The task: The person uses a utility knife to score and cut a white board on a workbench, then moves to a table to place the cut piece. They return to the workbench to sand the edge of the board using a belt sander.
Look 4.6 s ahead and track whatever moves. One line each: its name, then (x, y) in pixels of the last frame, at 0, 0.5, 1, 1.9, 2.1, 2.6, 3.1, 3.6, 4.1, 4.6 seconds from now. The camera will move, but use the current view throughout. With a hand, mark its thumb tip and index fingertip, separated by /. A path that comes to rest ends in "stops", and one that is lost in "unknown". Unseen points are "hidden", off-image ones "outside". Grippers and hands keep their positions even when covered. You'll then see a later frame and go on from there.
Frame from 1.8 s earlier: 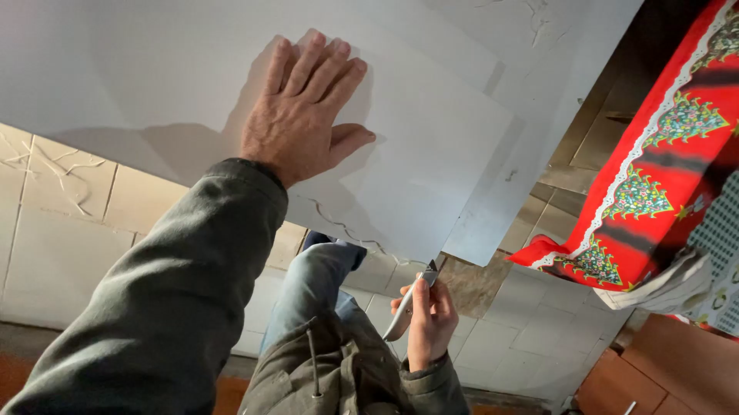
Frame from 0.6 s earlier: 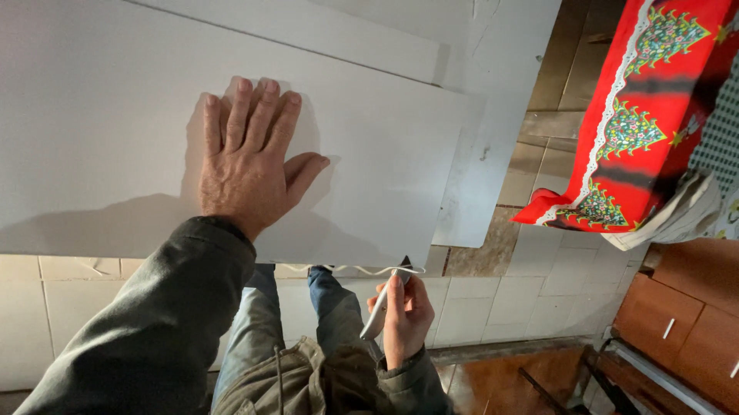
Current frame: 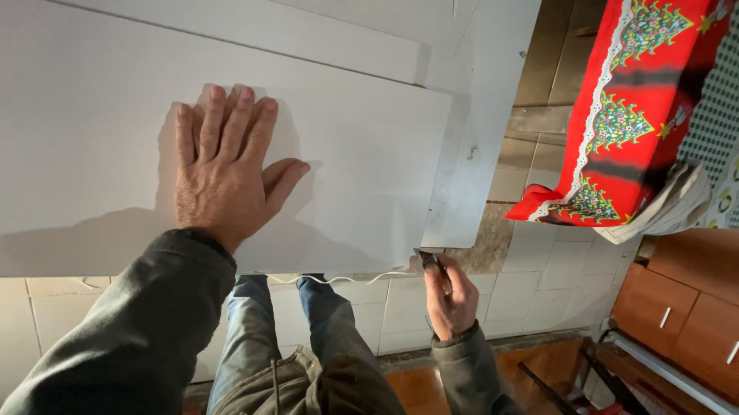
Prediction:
silver utility knife: (436, 274) (436, 282) (435, 282) (404, 304) (390, 301) (380, 303) (370, 301) (360, 301) (348, 302) (336, 304)
right hand: (432, 268)/(433, 258) (427, 271)/(430, 263) (424, 272)/(428, 264) (412, 282)/(406, 286) (395, 280)/(391, 281) (389, 281)/(383, 283) (380, 279)/(373, 284) (370, 280)/(363, 289) (358, 280)/(353, 286) (344, 283)/(340, 283)

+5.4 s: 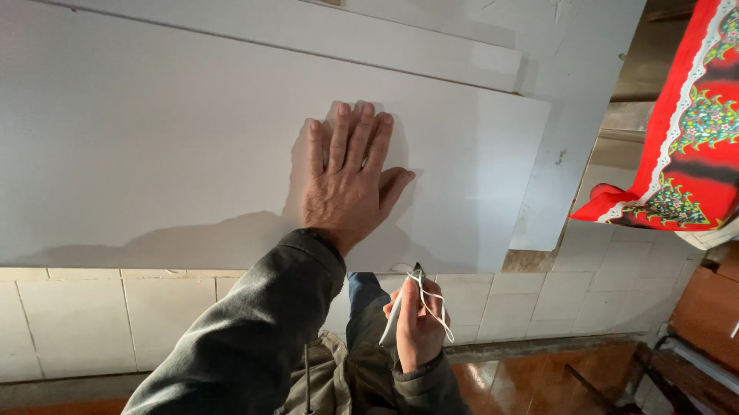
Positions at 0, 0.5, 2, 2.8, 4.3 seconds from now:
silver utility knife: (400, 303) (391, 301) (352, 297) (333, 319) (330, 301)
left hand: (409, 175)/(386, 118) (414, 175)/(393, 120) (415, 175)/(393, 118) (413, 172)/(393, 116) (272, 176)/(257, 109)
right hand: (409, 284)/(406, 281) (402, 279)/(396, 283) (359, 278)/(356, 279) (347, 283)/(348, 278) (340, 278)/(336, 282)

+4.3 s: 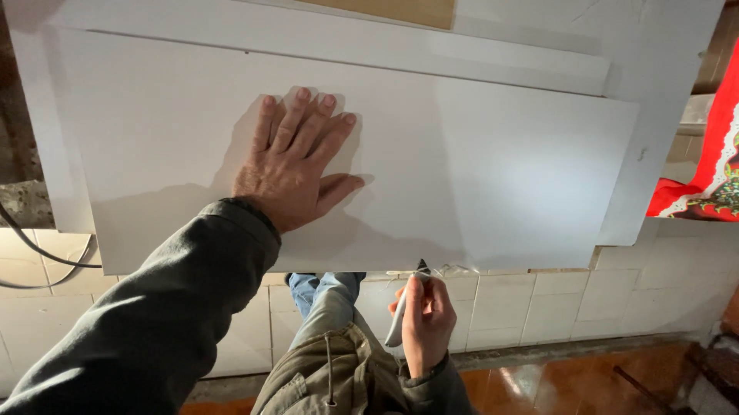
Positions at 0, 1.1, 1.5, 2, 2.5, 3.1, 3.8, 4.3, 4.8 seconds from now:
silver utility knife: (405, 303) (374, 302) (362, 302) (345, 300) (324, 297) (306, 296) (302, 295) (283, 297) (255, 301)
left hand: (359, 181)/(349, 118) (357, 181)/(344, 115) (357, 178)/(343, 112) (357, 174)/(342, 109) (354, 170)/(338, 105) (343, 178)/(332, 115) (257, 194)/(264, 128) (255, 193)/(259, 126) (249, 193)/(253, 124)
right hand: (415, 281)/(409, 285) (379, 281)/(377, 283) (369, 280)/(367, 283) (352, 278)/(350, 279) (329, 277)/(328, 277) (312, 272)/(312, 273) (311, 272)/(309, 275) (290, 276)/(290, 278) (263, 279)/(264, 280)

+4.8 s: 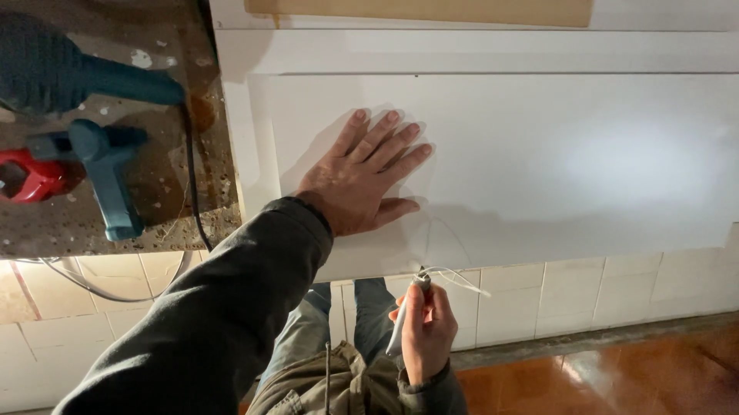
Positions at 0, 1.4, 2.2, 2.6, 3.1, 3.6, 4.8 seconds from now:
silver utility knife: (406, 309) (355, 309) (337, 312) (331, 310) (326, 306) (323, 307) (381, 342)
left hand: (416, 209)/(428, 147) (420, 211)/(431, 146) (433, 211)/(445, 146) (437, 212)/(449, 147) (438, 210)/(450, 146) (438, 210)/(450, 145) (464, 197)/(475, 139)
right hand: (414, 288)/(410, 289) (357, 291)/(358, 288) (339, 295)/(340, 293) (326, 295)/(328, 292) (317, 298)/(321, 292) (317, 301)/(324, 289) (377, 347)/(389, 343)

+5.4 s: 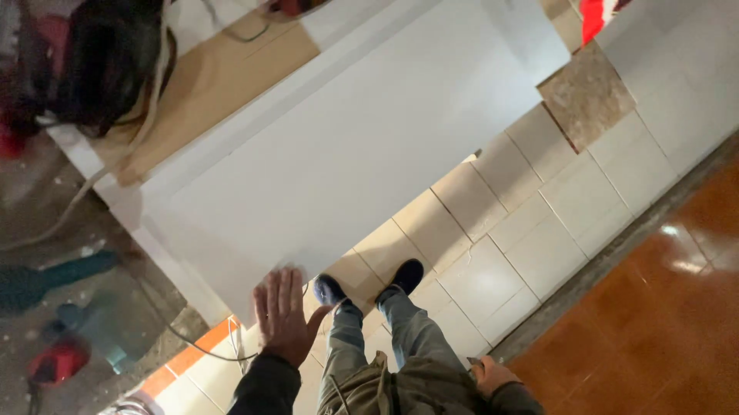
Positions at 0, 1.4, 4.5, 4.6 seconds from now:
silver utility knife: (476, 363) (636, 162) hidden hidden
left hand: (331, 307)/(294, 272) (561, 162)/(564, 109) (487, 190)/(379, 67) unknown
right hand: (472, 365)/(480, 363) (628, 171)/(635, 157) unknown

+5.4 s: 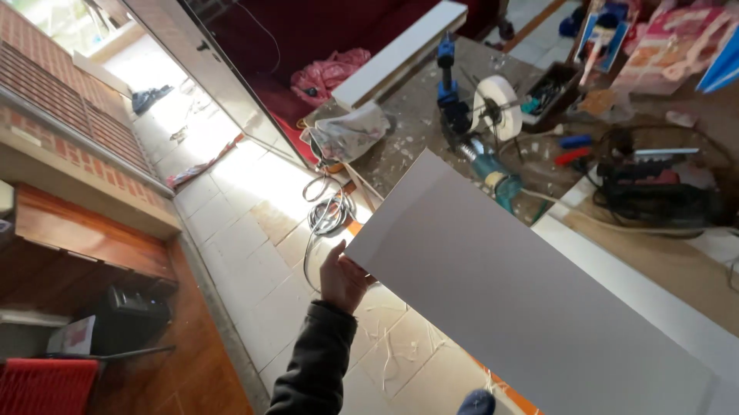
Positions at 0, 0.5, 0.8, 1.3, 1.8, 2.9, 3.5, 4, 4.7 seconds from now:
white rectangular board: (531, 305) (549, 377) (592, 403) outside (589, 393) outside stops
left hand: (341, 241)/(368, 240) (377, 300)/(390, 301) (405, 341)/(416, 342) (445, 390)/(451, 386) (464, 375)/(445, 357) outside outside outside outside

